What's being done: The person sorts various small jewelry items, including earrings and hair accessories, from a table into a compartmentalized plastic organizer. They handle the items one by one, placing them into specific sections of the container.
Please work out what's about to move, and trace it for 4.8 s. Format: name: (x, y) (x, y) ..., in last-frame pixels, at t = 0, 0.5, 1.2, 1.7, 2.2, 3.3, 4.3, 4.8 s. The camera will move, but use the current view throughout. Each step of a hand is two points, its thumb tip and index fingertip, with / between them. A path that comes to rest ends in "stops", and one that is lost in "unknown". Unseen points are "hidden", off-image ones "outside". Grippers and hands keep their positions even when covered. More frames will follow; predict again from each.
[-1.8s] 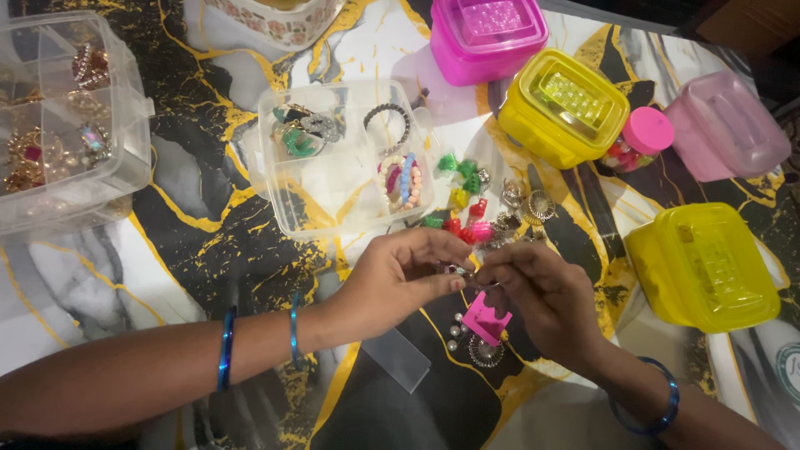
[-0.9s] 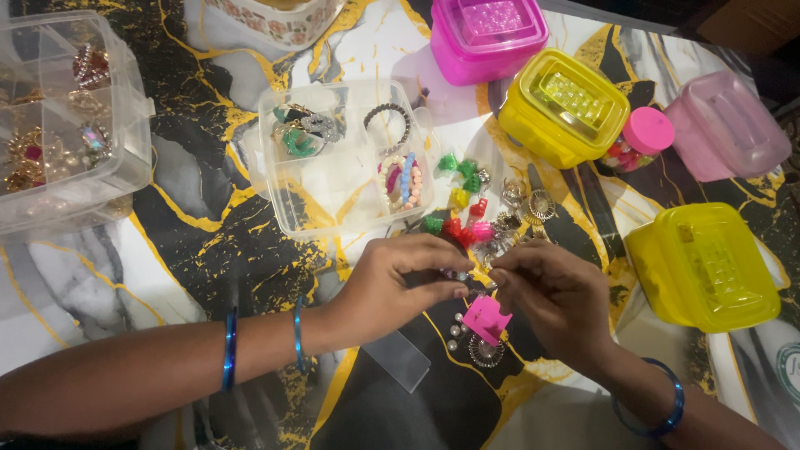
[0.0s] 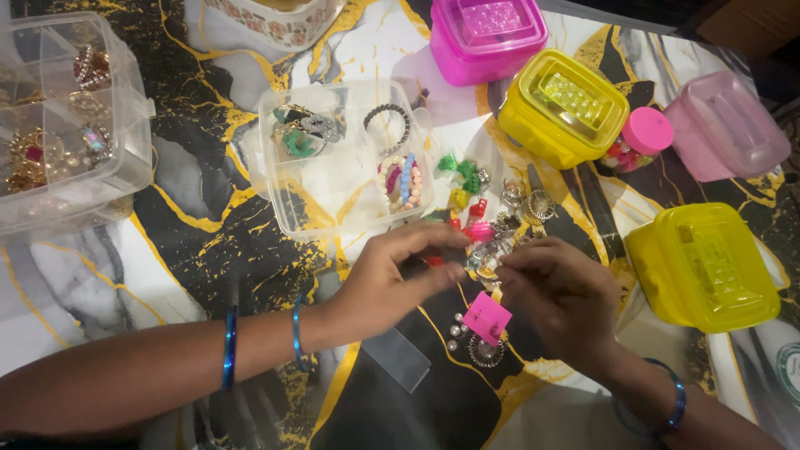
silver wire hoop earring: (479, 260) (460, 283) (471, 286) (447, 287) (457, 289) hidden hidden hidden
left hand: (457, 277)/(465, 245) (457, 282)/(460, 277) (463, 289)/(465, 281) (454, 273)/(459, 267) (457, 283)/(463, 275) (428, 299)/(422, 294) (448, 307)/(448, 294) (448, 309)/(452, 296)
right hand: (505, 275)/(509, 268) (499, 284)/(499, 265) (487, 293)/(490, 272) (511, 265)/(499, 252) (487, 286)/(485, 272) (539, 235)/(539, 229) (571, 208)/(569, 202) (566, 191)/(560, 189)

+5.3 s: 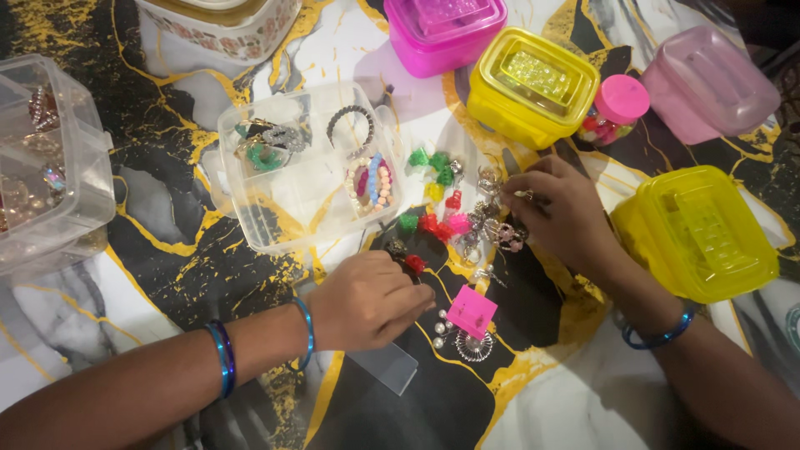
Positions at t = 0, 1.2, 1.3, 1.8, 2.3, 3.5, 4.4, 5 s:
silver wire hoop earring: hidden hidden hidden (430, 284) (433, 275) (428, 257) stops
gold wire flower earring: (521, 194) (509, 198) (492, 200) stops
left hand: (426, 309)/(427, 296) (425, 306)/(425, 295) (426, 302)/(424, 291) (430, 302)/(427, 272) (421, 281)/(421, 273) (412, 265)/(411, 262) stops
right hand: (507, 201)/(507, 190) (508, 208)/(514, 194) (501, 219)/(506, 205) (468, 294)/(448, 276) (461, 285)/(446, 264) (477, 250)/(469, 238) (481, 245)/(474, 235) (490, 229)/(486, 220)

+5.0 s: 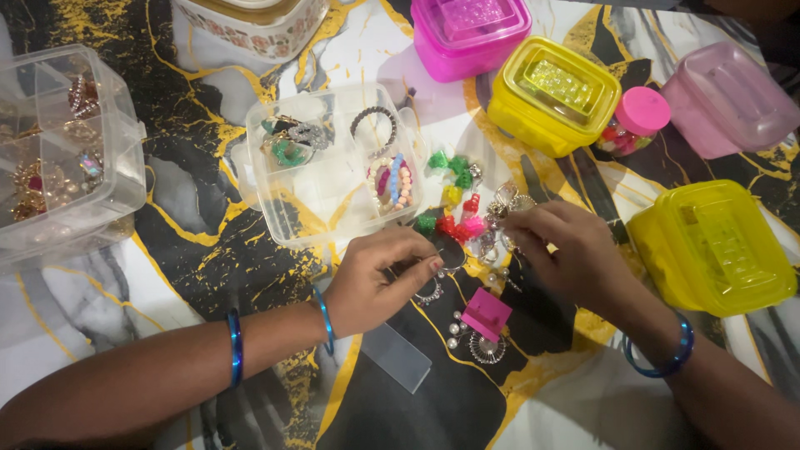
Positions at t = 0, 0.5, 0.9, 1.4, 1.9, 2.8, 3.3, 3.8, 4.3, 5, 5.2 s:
silver wire hoop earring: (450, 257) (446, 249) (450, 251) (450, 253) (449, 252) (452, 258) (452, 259) (452, 258) (448, 251) (452, 276) (457, 297)
small silver gemstone earring: hidden hidden hidden (495, 241) (472, 275) (457, 280) (454, 279) (458, 280) (503, 237) (502, 239) (494, 249)
left hand: (432, 265)/(432, 262) (430, 254)/(429, 250) (431, 254)/(432, 253) (432, 255)/(433, 254) (432, 255)/(440, 251) (433, 262)/(440, 259) (432, 262)/(439, 259) (435, 262)/(441, 259) (430, 253)/(434, 247) (441, 275)/(444, 269) (448, 293)/(452, 287)
right hand: (512, 234)/(509, 225) (504, 241)/(501, 229) (496, 253)/(489, 237) (493, 251)/(492, 232) (479, 291)/(473, 268) (466, 299)/(466, 281) (465, 299)/(467, 282) (468, 297)/(469, 279) (512, 250)/(512, 232) (512, 250)/(510, 231) (503, 260)/(501, 241)

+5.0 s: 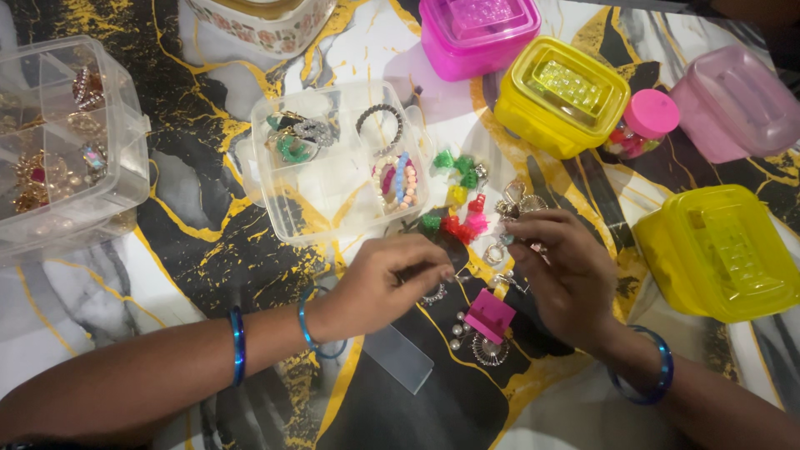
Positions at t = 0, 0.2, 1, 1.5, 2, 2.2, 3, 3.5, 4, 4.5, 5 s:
silver wire hoop earring: (455, 275) (460, 296) (461, 308) (461, 298) (461, 281) (459, 274) (461, 284) (465, 292) (465, 296) (462, 288) (466, 297)
small silver gemstone earring: (506, 239) (498, 249) (473, 286) (467, 274) (465, 267) (460, 268) (468, 284) (470, 292) hidden hidden hidden
left hand: (444, 274)/(447, 268) (451, 292)/(455, 286) (449, 297)/(459, 294) (450, 292)/(453, 288) (449, 286)/(452, 280) (442, 267)/(442, 264) (452, 292)/(454, 267) (454, 295)/(459, 286) (453, 296)/(458, 290) (454, 302)/(457, 293) (457, 308)/(458, 302)
right hand: (516, 250)/(514, 231) (506, 260)/(506, 241) (488, 292)/(483, 280) (489, 278)/(479, 258) (487, 289)/(482, 277) (488, 283)/(489, 274) (491, 284)/(487, 273) (488, 286)/(484, 267) (489, 287)/(500, 272) (487, 288)/(483, 273) (482, 292)/(478, 278)

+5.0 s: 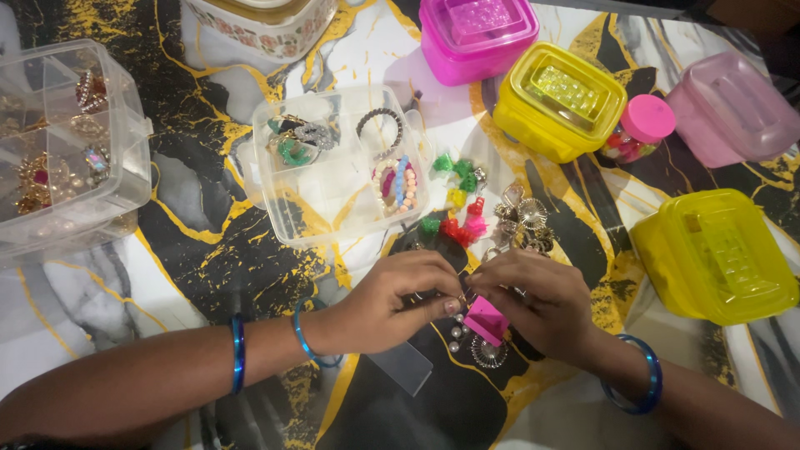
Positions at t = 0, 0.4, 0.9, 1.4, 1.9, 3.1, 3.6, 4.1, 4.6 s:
silver wire hoop earring: (465, 297) (465, 305) (465, 306) (462, 311) (461, 313) (451, 268) (442, 250) stops
left hand: (456, 309)/(458, 302) (455, 314)/(458, 303) (453, 314)/(459, 306) (451, 315)/(456, 305) (451, 315)/(456, 308) (437, 278)/(441, 273) (426, 248)/(427, 246) (430, 253)/(433, 246) (433, 263)/(432, 253)
right hand: (482, 292)/(478, 278) (482, 297)/(485, 285) (480, 300)/(481, 289) (480, 308)/(480, 298) (478, 313)/(477, 302) (496, 265)/(488, 249) (461, 304)/(455, 287) (434, 300)/(437, 273) (461, 278)/(464, 271)

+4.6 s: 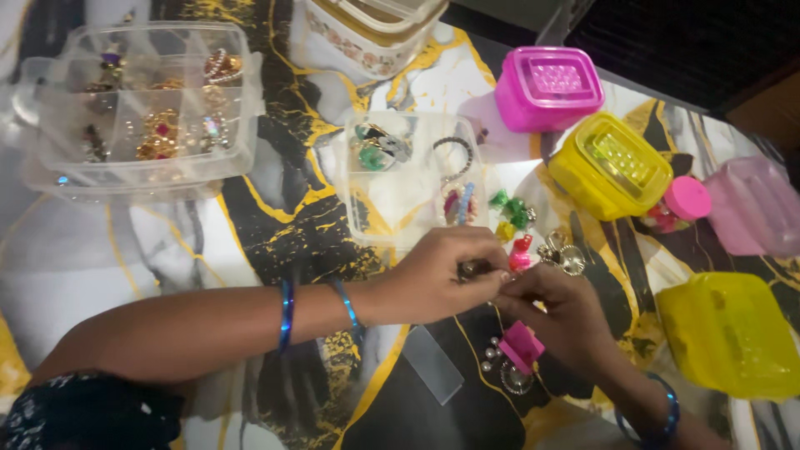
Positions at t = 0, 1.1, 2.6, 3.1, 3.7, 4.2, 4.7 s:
silver wire hoop earring: (506, 275) (388, 106) (387, 143) stops
silver beaded hoop earring: hidden (435, 158) (420, 162) stops
left hand: (498, 279)/(497, 271) (387, 109)/(382, 94) (383, 121)/(394, 106) stops
right hand: (503, 302)/(506, 297) (459, 150)/(457, 142) (543, 253)/(543, 211) (538, 270)/(532, 251) (543, 266)/(531, 250) (563, 226)/(564, 214) (558, 213)/(552, 211)

